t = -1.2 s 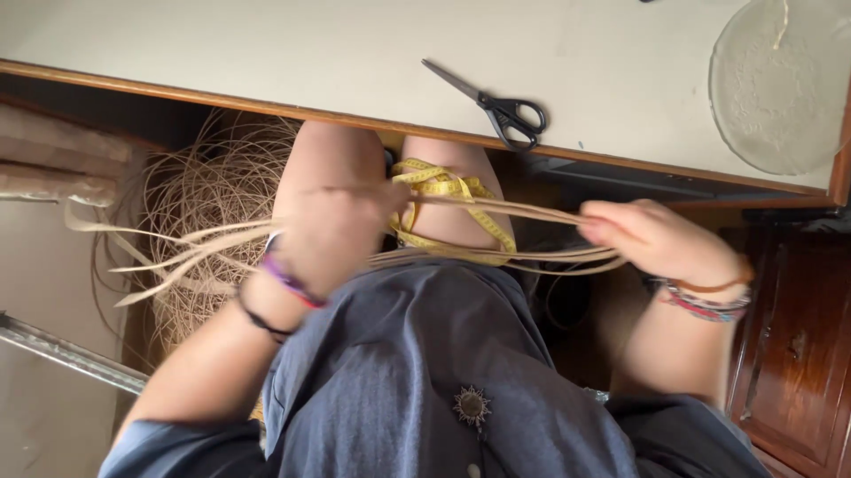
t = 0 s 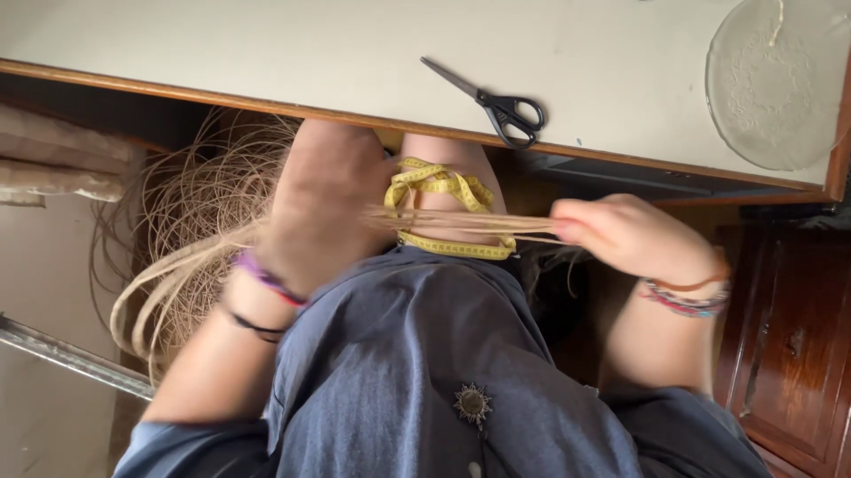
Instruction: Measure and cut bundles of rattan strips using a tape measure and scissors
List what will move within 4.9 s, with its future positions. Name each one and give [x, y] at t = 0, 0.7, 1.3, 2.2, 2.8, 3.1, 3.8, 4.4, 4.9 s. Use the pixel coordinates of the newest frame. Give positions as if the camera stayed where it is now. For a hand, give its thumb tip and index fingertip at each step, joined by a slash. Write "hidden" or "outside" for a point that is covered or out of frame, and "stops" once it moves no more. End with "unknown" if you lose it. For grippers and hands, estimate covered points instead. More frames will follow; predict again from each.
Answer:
bundle of tan rattan strips: [359, 218] [362, 200] [369, 222] [353, 221] [343, 230] [345, 178] [311, 228] [327, 230] [260, 243]
left hand: [391, 151]/[419, 125] [296, 198]/[342, 176] [422, 222]/[422, 256] [400, 209]/[414, 200] [451, 221]/[457, 204] [313, 185]/[321, 184] [415, 209]/[419, 201] [467, 201]/[474, 169] [427, 197]/[435, 184]
right hand: [557, 231]/[571, 239] [606, 221]/[624, 234] [552, 229]/[562, 233] [555, 220]/[574, 229] [508, 214]/[496, 208] [562, 190]/[540, 178] [516, 209]/[502, 198] [473, 214]/[461, 211] [516, 143]/[508, 98]

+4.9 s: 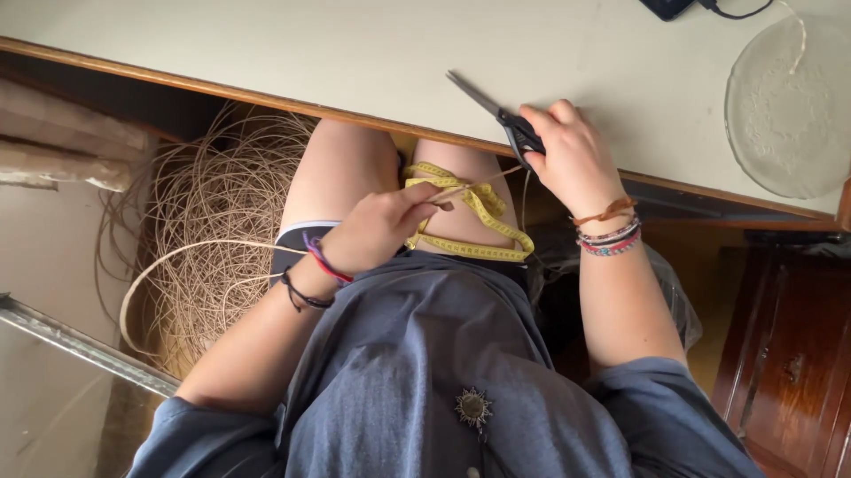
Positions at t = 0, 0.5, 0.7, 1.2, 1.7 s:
black-handled scissors: [509, 122] [538, 235] [495, 235] [491, 231] [503, 209]
left hand: [441, 209]/[449, 196] [405, 184]/[420, 182] [426, 205]/[438, 201] [442, 217]/[435, 238] [448, 198]/[441, 224]
right hand: [530, 158]/[524, 114] [530, 260]/[518, 226] [493, 264]/[475, 248] [491, 253]/[481, 254] [487, 250]/[488, 201]

